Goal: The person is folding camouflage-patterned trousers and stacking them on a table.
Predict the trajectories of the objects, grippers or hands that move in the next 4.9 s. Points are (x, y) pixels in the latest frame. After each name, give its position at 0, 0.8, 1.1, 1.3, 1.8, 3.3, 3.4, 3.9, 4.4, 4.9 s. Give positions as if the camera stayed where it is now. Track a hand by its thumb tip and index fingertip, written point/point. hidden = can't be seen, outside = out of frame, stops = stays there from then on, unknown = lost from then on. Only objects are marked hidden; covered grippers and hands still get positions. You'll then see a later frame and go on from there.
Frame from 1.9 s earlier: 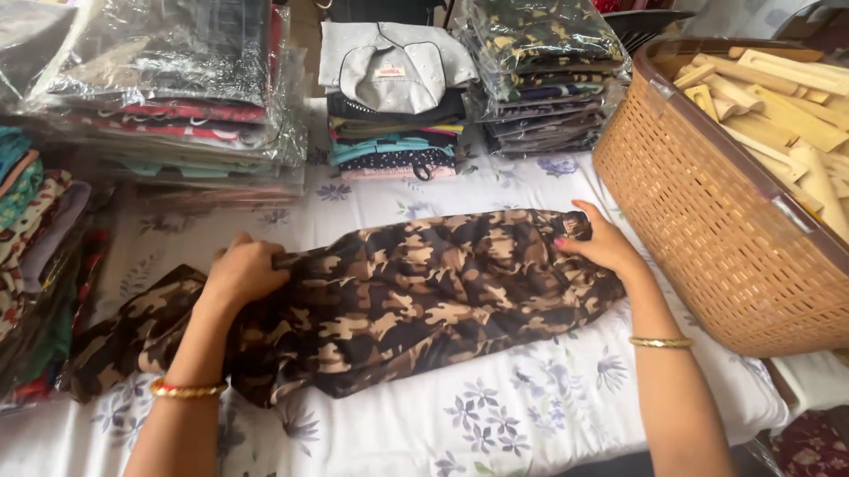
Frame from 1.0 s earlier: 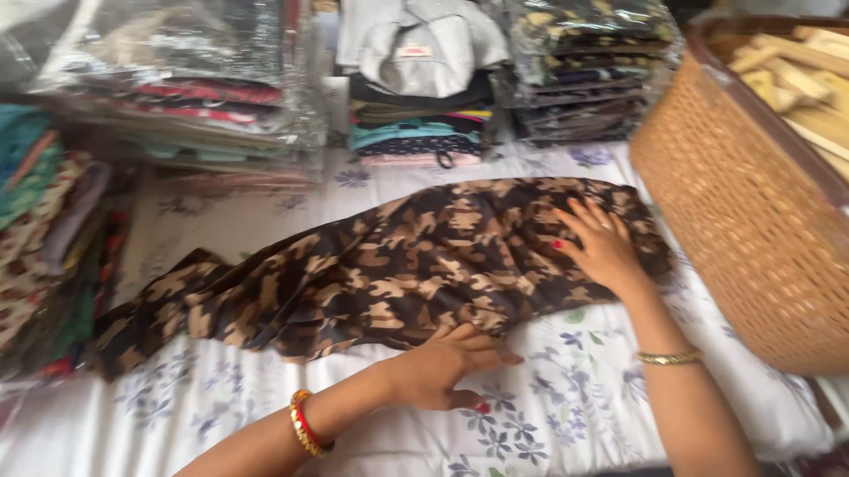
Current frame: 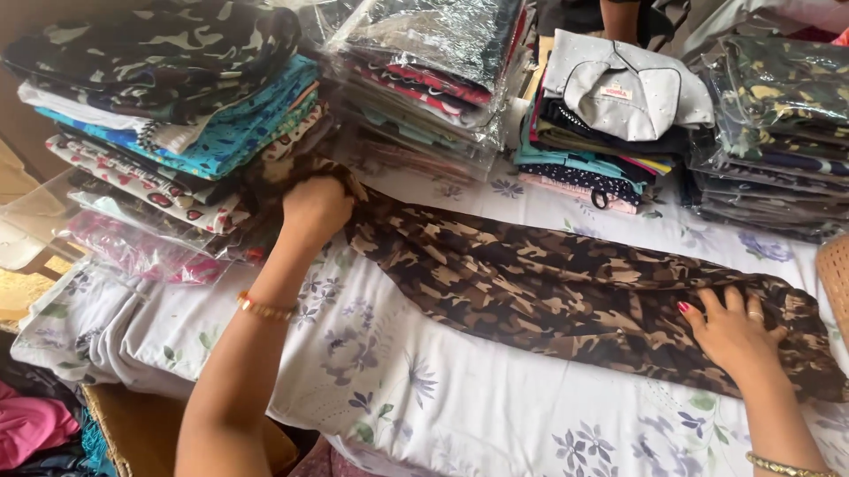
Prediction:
brown camouflage trousers: (550, 285) (551, 269) (535, 271) (528, 261) (529, 278) (510, 265) (505, 267) (517, 270) (514, 270) (528, 274)
left hand: (344, 204)/(330, 201) (408, 227)/(399, 215) (331, 166)/(339, 157) (313, 143)/(293, 129) (393, 217)/(418, 205) (565, 339)/(585, 296) (584, 355)/(605, 300) (590, 380)/(605, 353) (544, 357)/(571, 345) (517, 337)/(532, 327)
right hand: (688, 309)/(702, 292) (503, 285)/(508, 277) (485, 319)/(489, 299) (482, 330)/(488, 312) (530, 282)/(525, 269) (655, 250)/(648, 242) (667, 269)/(662, 257) (748, 312)/(774, 288) (744, 326)/(783, 293) (790, 326)/(842, 297)

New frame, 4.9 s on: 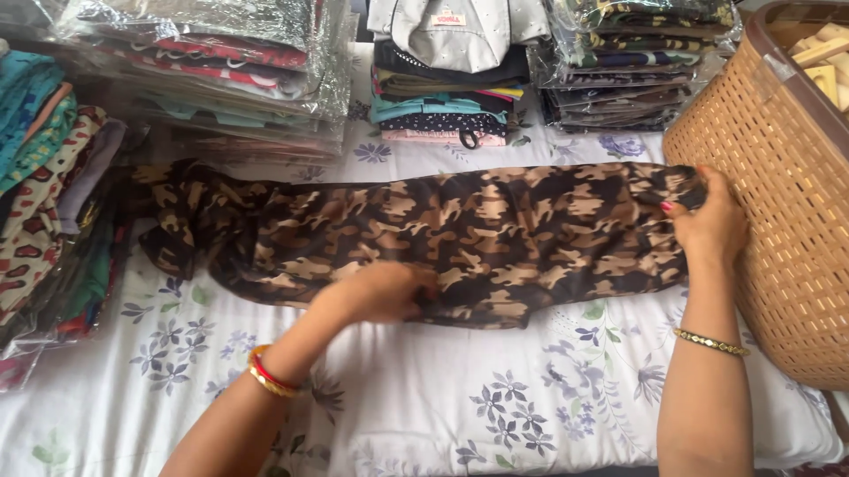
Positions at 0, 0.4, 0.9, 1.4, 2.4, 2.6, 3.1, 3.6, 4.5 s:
brown camouflage trousers: (418, 238) (420, 247) (449, 245) (450, 245) (453, 246) (524, 245) (532, 254) (451, 249) (395, 262)
left hand: (417, 312)/(431, 296) (324, 277)/(333, 263) (200, 220)/(160, 222) (145, 215)/(153, 224) (207, 179)/(201, 157) (444, 231)/(433, 200) (381, 206)/(367, 172) (294, 205)/(297, 159) (335, 217)/(301, 172)
right hand: (660, 213)/(695, 173) (575, 218)/(579, 186) (419, 358)/(396, 308) (418, 358)/(398, 308) (415, 355)/(395, 306) (420, 353)/(404, 306) (420, 349)/(407, 308) (419, 364)/(403, 351) (378, 203)/(367, 165)

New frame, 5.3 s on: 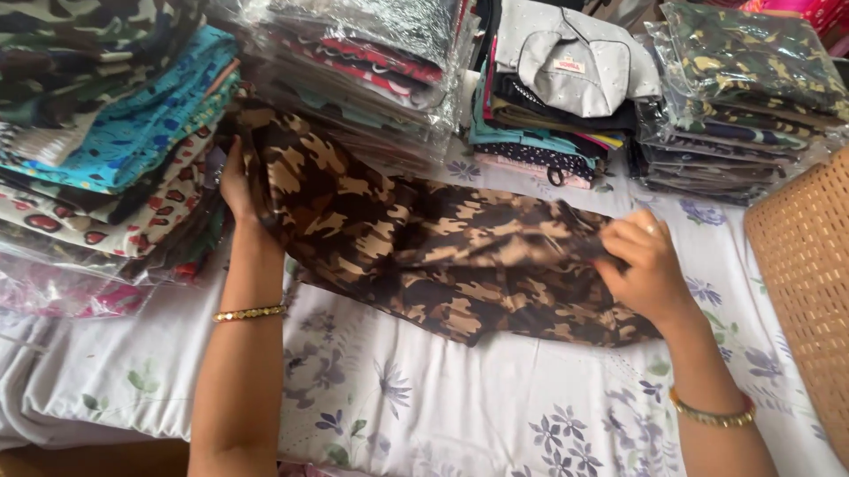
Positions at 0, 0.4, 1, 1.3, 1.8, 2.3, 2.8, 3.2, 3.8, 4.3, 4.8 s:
brown camouflage trousers: (444, 258) (454, 252) (466, 249) (465, 250) (518, 275) (519, 256) (517, 257) (517, 259) (517, 259) (502, 259) (496, 257)
left hand: (239, 140)/(269, 143) (232, 129)/(262, 122) (263, 39)/(295, 16) (164, 94)/(196, 73) (566, 211)/(568, 208) (413, 195)/(407, 194) (383, 172)/(391, 172) (370, 179)/(385, 167) (363, 159)/(374, 159) (394, 176)/(381, 175) (392, 159)/(378, 155)
right hand: (593, 259)/(593, 246) (573, 253)/(565, 250) (551, 239)/(558, 221) (584, 227)/(589, 221) (539, 254)/(536, 229) (468, 315)/(444, 287) (458, 326)/(431, 306) (457, 326)/(431, 307) (459, 324)/(433, 305) (564, 251)/(570, 256) (587, 234)/(602, 209)

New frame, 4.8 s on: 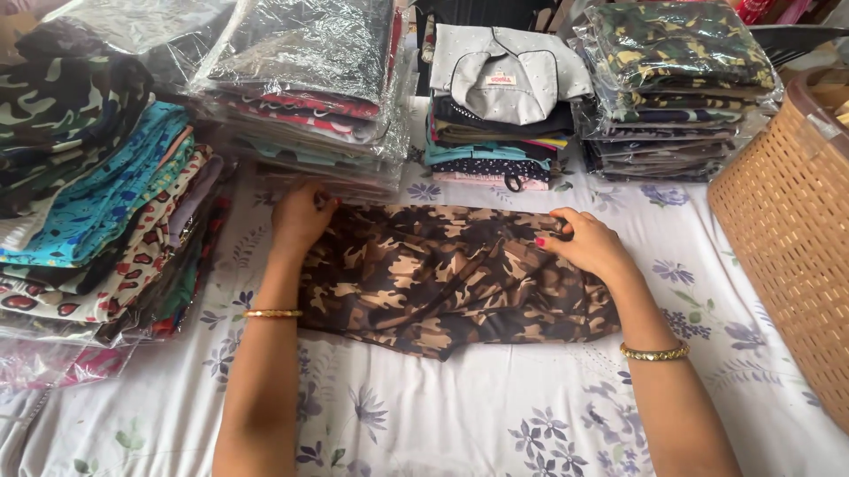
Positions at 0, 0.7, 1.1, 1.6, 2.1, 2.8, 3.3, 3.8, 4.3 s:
brown camouflage trousers: (458, 278) (438, 270) (448, 274) (437, 269) (435, 270) (443, 268) (448, 268) (428, 274) (431, 278)
left hand: (341, 199)/(329, 197) (492, 260)/(494, 239) (464, 214)/(461, 197) (512, 287)/(506, 201) (546, 340)/(562, 301) (379, 266)/(385, 256) (351, 305)/(357, 296) (356, 296)/(361, 290) (346, 312)/(351, 309)
right hand: (543, 243)/(554, 216) (545, 259)/(525, 215) (524, 222)/(511, 190) (500, 240)/(495, 210) (536, 207)/(535, 182) (531, 226)/(519, 196) (574, 255)/(568, 213) (536, 276)/(533, 235) (558, 275)/(560, 236)

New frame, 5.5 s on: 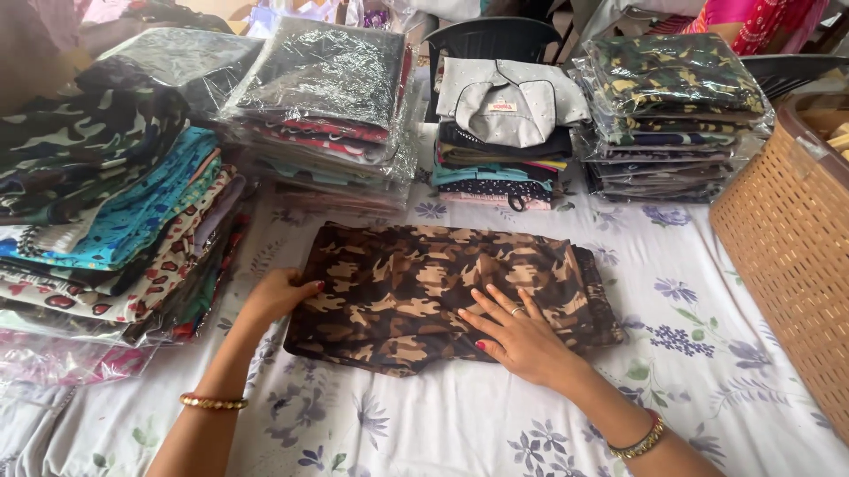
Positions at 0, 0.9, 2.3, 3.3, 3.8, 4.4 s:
brown camouflage trousers: (444, 294) (528, 294) (515, 218) (505, 346) stops
left hand: (318, 283)/(307, 281) (584, 281)/(560, 241) (418, 261)/(445, 271) (475, 309)/(492, 286) (543, 315)/(562, 307) (541, 317)/(562, 307)
right hand: (480, 346)/(463, 310) (594, 258)/(582, 267) (521, 270)/(482, 228) (588, 303)/(582, 271) (577, 297)/(581, 273) (554, 312)/(549, 298)

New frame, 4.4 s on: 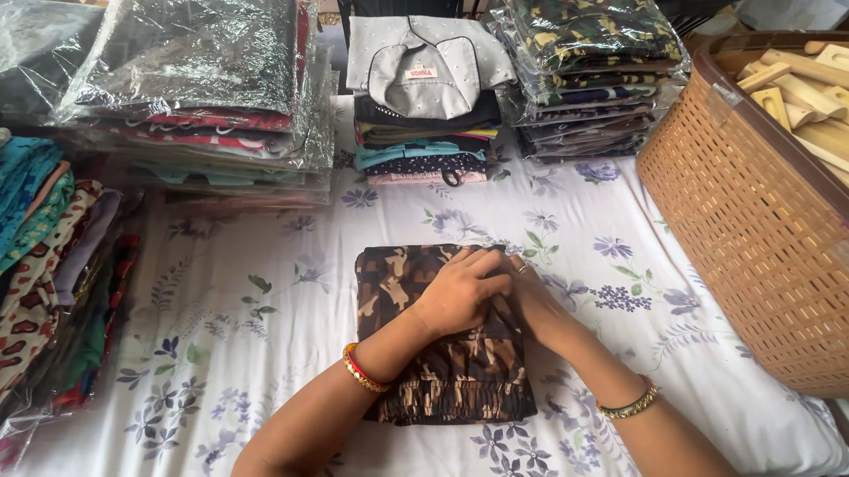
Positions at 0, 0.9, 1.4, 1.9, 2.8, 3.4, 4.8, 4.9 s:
brown camouflage trousers: (444, 338) (441, 337) (439, 330) (439, 326) (429, 295) (417, 298) (418, 303) (398, 312)
left hand: (484, 302)/(503, 291) (484, 345)/(504, 314) (379, 278)/(346, 244) (382, 296)/(367, 248) (424, 306)/(418, 256) (382, 294)/(360, 242) (362, 313)/(344, 256) (340, 314)/(331, 248)
right hand: (497, 292)/(490, 278) (485, 284)/(485, 238) (484, 285)/(488, 238) (478, 309)/(484, 235) (457, 321)/(447, 266) (464, 309)/(463, 251) (455, 316)/(460, 245) (436, 325)/(440, 245)

